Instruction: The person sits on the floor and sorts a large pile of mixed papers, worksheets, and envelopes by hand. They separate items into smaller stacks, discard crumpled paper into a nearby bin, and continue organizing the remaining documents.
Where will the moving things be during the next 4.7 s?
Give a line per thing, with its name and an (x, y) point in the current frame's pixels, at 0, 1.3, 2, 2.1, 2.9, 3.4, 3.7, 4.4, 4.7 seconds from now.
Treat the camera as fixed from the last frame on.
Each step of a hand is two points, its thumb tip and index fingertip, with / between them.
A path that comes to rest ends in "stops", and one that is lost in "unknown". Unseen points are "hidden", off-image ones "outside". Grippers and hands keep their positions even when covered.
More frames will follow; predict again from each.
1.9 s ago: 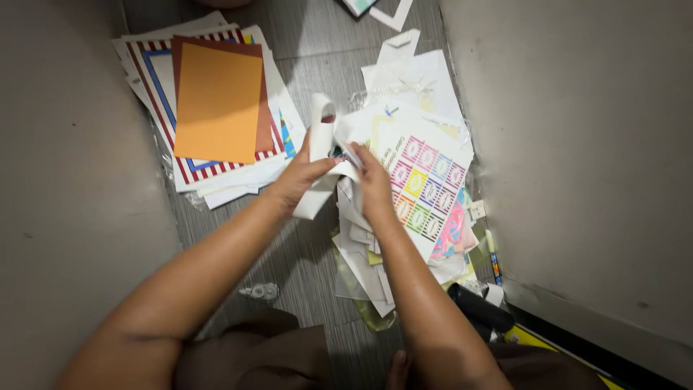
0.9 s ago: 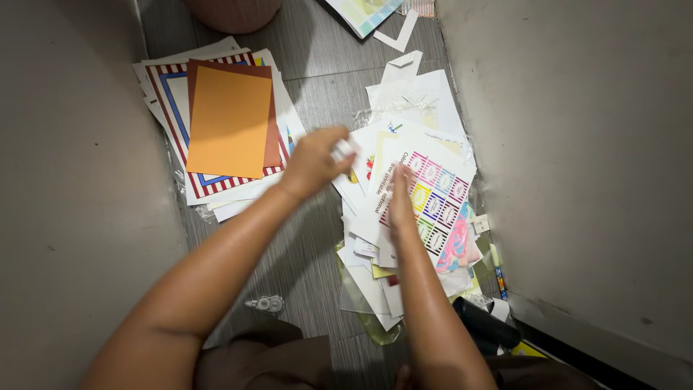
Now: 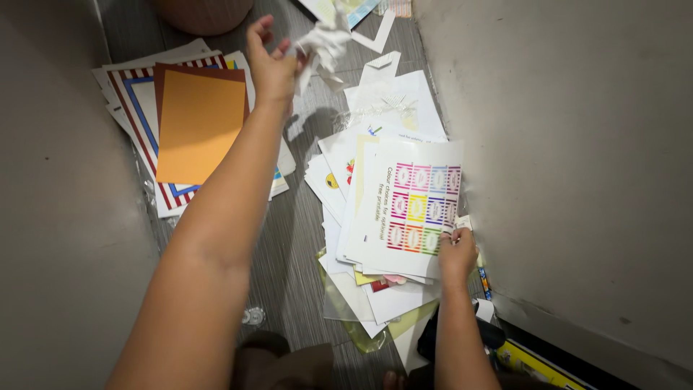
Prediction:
white paper offcut: (319, 49) (280, 84) stops
sheet of multicoloured striped labels: (414, 208) (200, 153) (256, 151) stops
sheet of hexagon labels with purple bars: hidden (420, 186) (204, 155) (199, 160) hidden hidden hidden hidden hidden
sheet of pink labels: hidden (372, 213) (407, 211) (408, 217) (205, 150) (198, 163) stops
folded white sheets with printed labels: hidden hidden hidden hidden (386, 206) (380, 192) (343, 192) (326, 206) (344, 185)
left hand: (300, 64)/(274, 20) (278, 184)/(260, 155) (189, 183)/(154, 161) (199, 180)/(143, 153) (194, 186)/(153, 155) (311, 193)/(300, 173) (340, 199)/(330, 205) (327, 200)/(324, 190) (289, 182)/(289, 171)
right hand: (445, 236)/(454, 239) (455, 216)/(466, 207) (426, 249)/(446, 243) (443, 239)/(453, 234) (375, 237)/(404, 219) (390, 216)/(394, 212) (366, 211)/(364, 193) (332, 223)/(359, 181) (377, 210)/(383, 183)

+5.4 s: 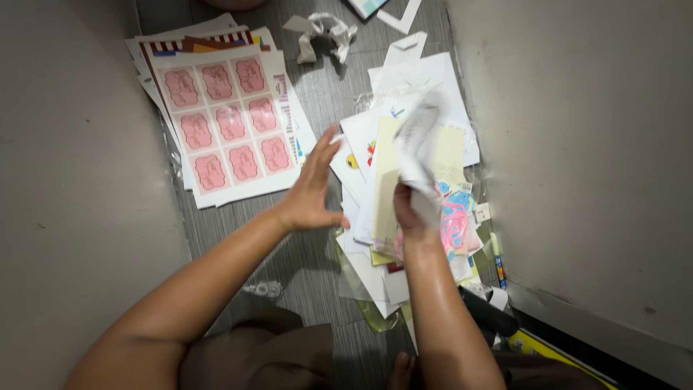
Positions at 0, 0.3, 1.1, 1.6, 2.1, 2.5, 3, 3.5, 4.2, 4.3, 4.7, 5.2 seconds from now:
folded white sheets with printed labels: (417, 163) (362, 163) (367, 203) outside (361, 28) stops
plastic packet of pink and blue cutouts: (449, 219) (449, 219) (449, 219) (431, 193) (447, 177) (387, 132) (245, 117) (239, 120) (239, 120) (239, 120) (239, 120) hidden
cream paper sheet: (390, 163) (390, 163) (390, 163) (390, 163) (390, 163) (390, 163) (425, 181) (365, 141) (322, 159) (321, 162) (324, 168) (235, 123)
worksheet with rows of sentences: (401, 113) (401, 113) (401, 113) (401, 113) (401, 113) (401, 113) (401, 113) (401, 113) (436, 174) (424, 163) (324, 172) (231, 121)
picture matching worksheets: hidden hidden hidden hidden hidden hidden hidden hidden (418, 238) (418, 238) (418, 238) (418, 184)
left hand: (358, 222)/(343, 143) (339, 152)/(330, 125) (381, 219)/(393, 160) outside (337, 32)/(335, 20) (329, 157)/(326, 133) (215, 131)/(188, 110) (352, 161)/(355, 131) (280, 171)/(259, 125) (281, 172)/(261, 127) (293, 177)/(281, 154) (207, 136)/(171, 107)
right hand: (415, 170)/(404, 160) (361, 192)/(347, 172) (391, 161)/(352, 155) (429, 213)/(481, 203) (453, 193)/(483, 189) (406, 169)/(423, 136) (436, 226)/(470, 217) (341, 221)/(352, 186) (457, 210)/(466, 202) (446, 201)/(453, 187) (369, 206)/(382, 191) (424, 212)/(457, 213)

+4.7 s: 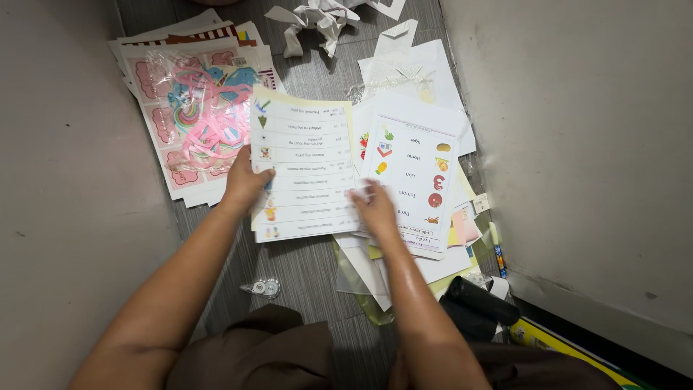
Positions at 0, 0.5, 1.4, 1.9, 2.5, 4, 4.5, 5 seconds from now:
cream paper sheet: (298, 160) (202, 117) (140, 122) stops
worksheet with rows of sentences: (305, 166) (206, 118) (266, 100) stops
picture matching worksheets: (412, 173) (400, 173) (384, 170) (337, 163) (215, 133) (205, 130) stops
folded worksheet with crayon drawing: hidden hidden hidden (394, 200) (382, 182) (351, 139) (336, 162) (341, 149)
left hand: (273, 172)/(260, 149) (182, 134)/(141, 105) (354, 185)/(352, 165) (296, 153)/(298, 139) (281, 178)/(238, 133) (314, 185)/(323, 170) (313, 165)/(319, 160) (299, 158)/(294, 142)
right hand: (353, 198)/(367, 183) (411, 203)/(446, 202) (405, 199)/(425, 185) (422, 189)/(427, 184) (431, 170)/(460, 146) (360, 143)/(370, 119) (374, 213)/(366, 209) (409, 202)/(392, 182)

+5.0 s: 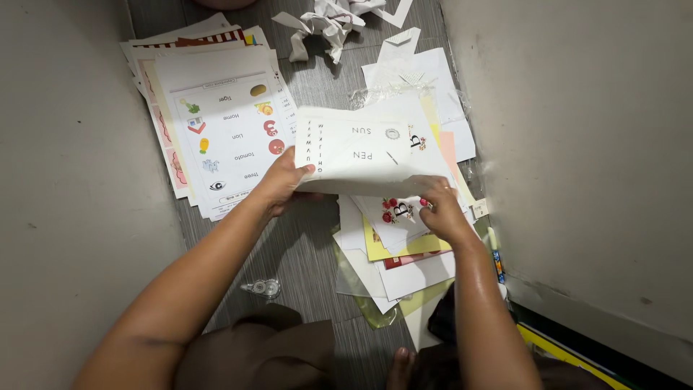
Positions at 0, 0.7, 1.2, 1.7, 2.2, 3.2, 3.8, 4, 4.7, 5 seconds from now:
folded worksheet with crayon drawing: (357, 157) (364, 160) (346, 153) (198, 124) (177, 117) (257, 139) stops
sheets with floral B monograms: (409, 184) (409, 184) (409, 184) (409, 184) (409, 184) (371, 195) (350, 188) (330, 187) (341, 175) (414, 189)
white calendar sheet: hidden hidden hidden hidden hidden hidden (438, 173) (429, 182) (409, 182) (458, 187)
left hand: (314, 164)/(309, 147) (333, 157)/(332, 144) (319, 148)/(315, 140) (198, 136)/(175, 119) (262, 204)/(234, 139) (335, 190)/(327, 174) (306, 183)/(306, 160) (283, 178)/(285, 150) (291, 174)/(290, 141) (388, 182)/(375, 149)
right hand: (419, 211)/(404, 191) (406, 174)/(431, 130) (384, 153)/(396, 130) (273, 181)/(269, 142) (264, 188)/(263, 139) (415, 184)/(425, 177) (431, 180)/(464, 160) (448, 177)/(472, 161) (420, 165)/(390, 169) (445, 204)/(455, 187)

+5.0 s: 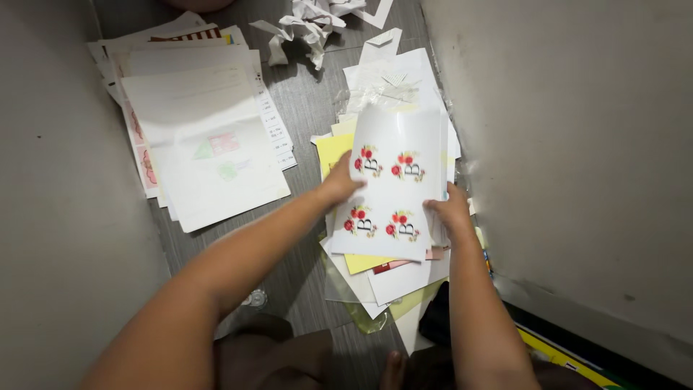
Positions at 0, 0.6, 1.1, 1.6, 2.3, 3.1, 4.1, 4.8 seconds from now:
sheets with floral B monograms: (388, 190) (388, 196) (377, 167) (386, 113) (203, 112) (199, 135) stops
yellow sheet with printed pictures: (338, 173) (338, 173) (338, 173) (338, 173) (388, 198) (325, 180) hidden hidden
plain pink paper sheet: (422, 156) (422, 156) (422, 156) (422, 156) (422, 156) (422, 156) (419, 195) (215, 104)
cream paper sheet: (389, 120) (389, 120) (389, 120) (389, 120) (389, 120) (389, 120) (389, 120) (403, 176)
left hand: (364, 183)/(350, 149) (362, 194)/(353, 168) (324, 133)/(314, 117) (317, 133)/(309, 106) (223, 104)/(162, 75) (290, 147)/(317, 139) unknown
right hand: (424, 202)/(433, 184) (420, 202)/(434, 176) (412, 169)/(408, 156) (411, 138)/(413, 112) (411, 207)/(426, 205) (325, 191)/(353, 161) (446, 215)/(453, 210) (427, 209)/(457, 192)

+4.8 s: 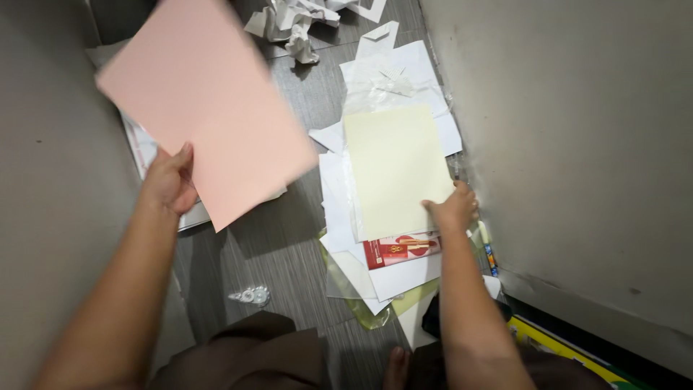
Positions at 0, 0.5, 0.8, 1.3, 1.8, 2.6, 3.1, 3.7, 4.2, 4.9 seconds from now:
white paper offcut: (284, 30) (284, 30) (284, 30) (284, 30) (284, 30) (284, 30) (284, 30) (284, 30) (284, 30) outside
folded white sheets with printed labels: (311, 11) (311, 11) (311, 11) (311, 11) (311, 11) (311, 11) (311, 11) (311, 11) (311, 11) outside
yellow sheet with printed pictures: hidden (171, 69) (171, 69) (171, 69) (171, 69) (171, 69) (171, 69) (101, 38) outside outside
plain pink paper sheet: (208, 106) (264, 130) (253, 151) (167, 107) (212, 144) (177, 150) (154, 155) (121, 162) (137, 87) (160, 85)
cream paper sheet: (398, 171) (404, 117) (326, 189) (296, 218) (263, 251) (253, 235) (198, 299) (232, 239) (184, 158) (204, 149)
round sticker sheet in clear sleeve: hidden (393, 217) (393, 217) (397, 172) (280, 210) (232, 244) (151, 207) (103, 146) (62, 93) (69, 56)
red cosmetics leaflet: (403, 249) (403, 249) (403, 249) (403, 249) (403, 249) (400, 235) (339, 127) stops
left hand: (196, 145)/(192, 123) (238, 164)/(254, 144) (222, 165)/(229, 145) (158, 147)/(120, 103) (192, 157)/(190, 137) (149, 186)/(136, 162) (134, 191)/(161, 195) (101, 177)/(92, 159) (106, 106)/(24, 96) (193, 78)/(126, 57)
right hand: (425, 204)/(455, 185) (415, 177)/(411, 172) (357, 186)/(354, 182) (433, 197)/(444, 188) (299, 202)/(287, 171) (405, 228)/(409, 201) (252, 208)/(232, 194) (173, 97)/(145, 45) outside outside

